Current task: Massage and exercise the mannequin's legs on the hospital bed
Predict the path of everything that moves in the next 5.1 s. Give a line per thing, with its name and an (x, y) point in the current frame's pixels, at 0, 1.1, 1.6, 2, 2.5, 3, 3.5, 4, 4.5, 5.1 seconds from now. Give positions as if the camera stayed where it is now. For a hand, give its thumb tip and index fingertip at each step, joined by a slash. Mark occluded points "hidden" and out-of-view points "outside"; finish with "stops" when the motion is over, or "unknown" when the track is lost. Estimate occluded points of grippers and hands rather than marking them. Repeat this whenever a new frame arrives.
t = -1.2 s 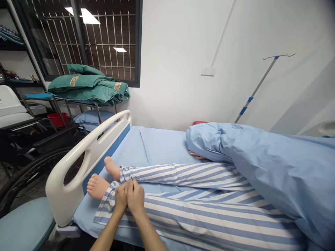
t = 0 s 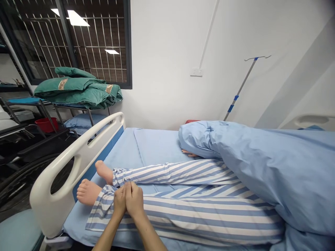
left hand: (128, 185)/(129, 193) (134, 184)/(136, 191) (136, 186)/(134, 195) (138, 179)/(136, 188) (141, 185)/(143, 194) (140, 185)/(143, 192) (145, 181)/(143, 192) (146, 183)/(148, 191) (148, 183)/(148, 193) (150, 182)/(149, 194)
right hand: (129, 183)/(126, 191) (137, 184)/(132, 192) (139, 186)/(134, 195) (142, 184)/(135, 191) (144, 183)/(140, 194) (142, 186)/(138, 195) (150, 183)/(149, 195) (148, 182)/(148, 192) (150, 183)/(147, 195) (154, 181)/(153, 194)

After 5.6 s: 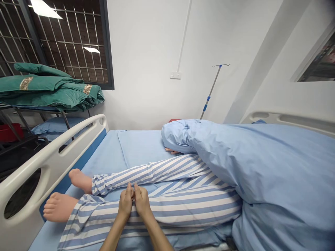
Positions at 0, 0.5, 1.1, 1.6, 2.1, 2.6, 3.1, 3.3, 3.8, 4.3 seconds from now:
left hand: (131, 184)/(130, 198) (132, 179)/(132, 193) (137, 184)/(137, 195) (144, 181)/(142, 191) (144, 181)/(143, 193) (147, 182)/(148, 192) (154, 179)/(152, 189) (152, 182)/(151, 193) (153, 183)/(155, 190) (160, 177)/(158, 188)
right hand: (135, 184)/(133, 197) (140, 183)/(134, 195) (140, 180)/(140, 193) (146, 183)/(142, 194) (148, 182)/(148, 193) (149, 183)/(146, 194) (157, 181)/(154, 192) (156, 181)/(154, 192) (155, 182)/(150, 192) (164, 180)/(158, 191)

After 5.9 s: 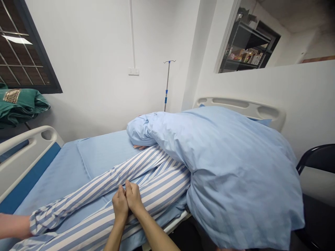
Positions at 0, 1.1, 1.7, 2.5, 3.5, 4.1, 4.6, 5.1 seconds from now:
left hand: (121, 186)/(124, 198) (130, 180)/(132, 191) (136, 180)/(141, 187) (140, 176)/(143, 185) (146, 169)/(146, 179) (147, 174)/(152, 182) (151, 167)/(150, 177) (149, 170)/(152, 178)
right hand: (126, 182)/(126, 194) (137, 179)/(135, 190) (138, 178)/(136, 188) (143, 175)/(140, 185) (152, 173)/(149, 183) (149, 168)/(150, 179) (155, 168)/(153, 178) (151, 168)/(150, 177)

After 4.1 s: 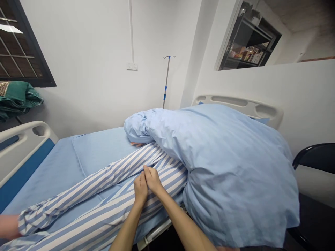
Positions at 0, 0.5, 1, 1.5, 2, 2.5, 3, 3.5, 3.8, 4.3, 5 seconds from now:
left hand: (144, 172)/(148, 181) (148, 165)/(147, 175) (146, 169)/(149, 177) (150, 169)/(153, 178) (153, 164)/(156, 174) (153, 166)/(158, 176) (155, 160)/(157, 170) (156, 163)/(161, 173) (158, 164)/(162, 173) (161, 158)/(163, 168) (162, 160)/(167, 167)
right hand: (146, 167)/(146, 178) (152, 167)/(149, 177) (148, 166)/(147, 176) (152, 166)/(151, 176) (156, 164)/(155, 173) (154, 163)/(155, 173) (160, 163)/(158, 172) (160, 161)/(160, 171) (160, 161)/(160, 170) (165, 160)/(164, 169) (163, 158)/(164, 167)

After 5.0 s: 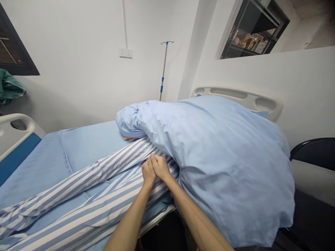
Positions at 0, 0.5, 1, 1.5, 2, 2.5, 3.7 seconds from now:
left hand: (150, 157)/(156, 163) (153, 155)/(157, 164) (158, 155)/(161, 164) (157, 156)/(162, 162) (127, 202)/(132, 205) outside (28, 232)/(39, 226)
right hand: (151, 155)/(152, 164) (157, 155)/(156, 164) (161, 154)/(160, 162) (160, 152)/(159, 160) (158, 156)/(159, 164) (157, 158)/(159, 164) (157, 159)/(159, 163)

